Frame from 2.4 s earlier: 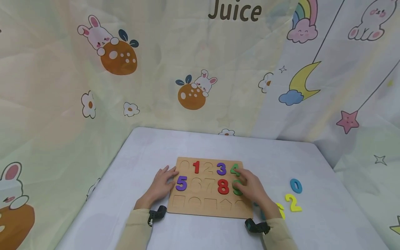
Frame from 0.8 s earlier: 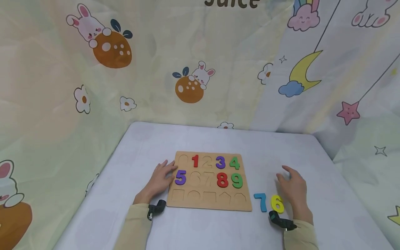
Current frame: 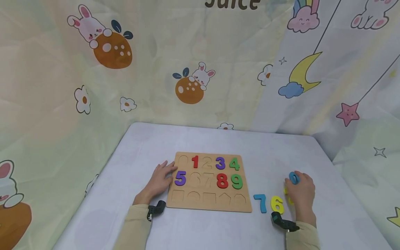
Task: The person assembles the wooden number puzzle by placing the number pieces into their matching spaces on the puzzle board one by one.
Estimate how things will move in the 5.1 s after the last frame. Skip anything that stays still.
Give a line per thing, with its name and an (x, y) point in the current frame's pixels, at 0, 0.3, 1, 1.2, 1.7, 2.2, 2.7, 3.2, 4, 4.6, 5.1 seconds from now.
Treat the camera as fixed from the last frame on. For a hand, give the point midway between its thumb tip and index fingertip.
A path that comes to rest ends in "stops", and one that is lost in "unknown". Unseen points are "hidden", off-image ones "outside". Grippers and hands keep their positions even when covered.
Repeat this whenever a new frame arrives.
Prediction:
blue number 0 piece: (294, 178) (295, 179) (294, 178) (292, 177) (287, 177) (282, 178) (273, 175) (260, 175) (245, 175) (233, 178) (226, 179)
right hand: (296, 177) (301, 180) (299, 179) (298, 179) (292, 179) (286, 177) (275, 174) (262, 174) (247, 175) (233, 177) (226, 178)

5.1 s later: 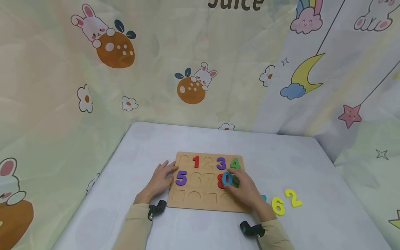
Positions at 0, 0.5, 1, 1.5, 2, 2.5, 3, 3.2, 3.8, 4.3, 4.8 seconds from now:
blue number 0 piece: (227, 179) (215, 178) (208, 175) (202, 172) (196, 169) (192, 166) (189, 165) (188, 165) (185, 163) stops
right hand: (227, 178) (216, 177) (208, 174) (200, 171) (195, 169) (190, 167) (188, 165) (187, 165) (185, 162) stops

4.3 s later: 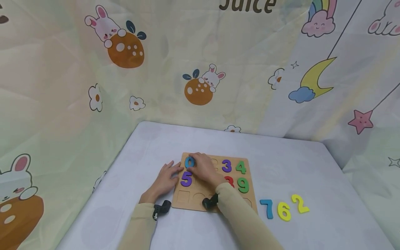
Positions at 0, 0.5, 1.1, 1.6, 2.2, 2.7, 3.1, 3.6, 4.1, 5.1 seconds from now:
right hand: (189, 162) (189, 161) (196, 164) (204, 172) (227, 174) (242, 180) (254, 182) (263, 191) (262, 199) (267, 205)

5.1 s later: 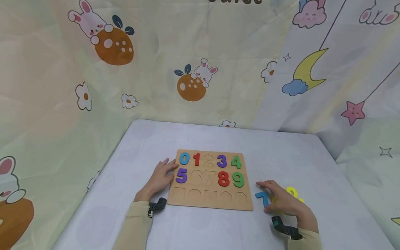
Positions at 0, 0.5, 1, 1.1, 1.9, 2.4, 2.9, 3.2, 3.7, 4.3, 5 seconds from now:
blue number 7 piece: (263, 199) (261, 193) (261, 186) (261, 186) (254, 181) (245, 180) (240, 181) (238, 181) (226, 179) (213, 179) (209, 176)
right hand: (261, 199) (260, 195) (261, 188) (260, 189) (254, 183) (244, 182) (238, 184) (236, 184) (226, 182) (214, 182) (209, 179)

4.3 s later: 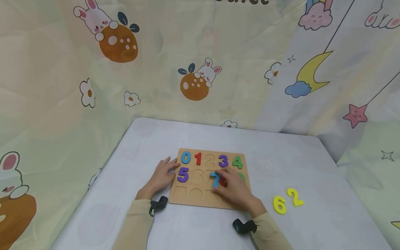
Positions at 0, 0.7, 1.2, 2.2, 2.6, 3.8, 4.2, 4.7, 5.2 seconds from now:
right hand: (215, 182) (210, 178) (211, 178) (220, 177) (229, 178) (254, 176) (263, 176) (270, 177) (271, 181)

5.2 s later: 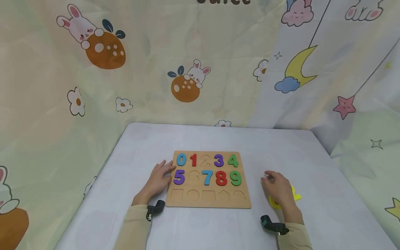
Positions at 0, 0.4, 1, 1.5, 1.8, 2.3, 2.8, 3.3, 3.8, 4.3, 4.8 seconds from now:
yellow number 6 piece: (274, 203) (274, 203) (274, 203) (274, 203) (274, 203) (276, 195) (270, 188) (268, 187) (262, 183) (253, 179) (243, 178)
right hand: (266, 177) (256, 180) (268, 178) (275, 186) (273, 193) (274, 199) (270, 192) (271, 190) (264, 185) (256, 180) (244, 180)

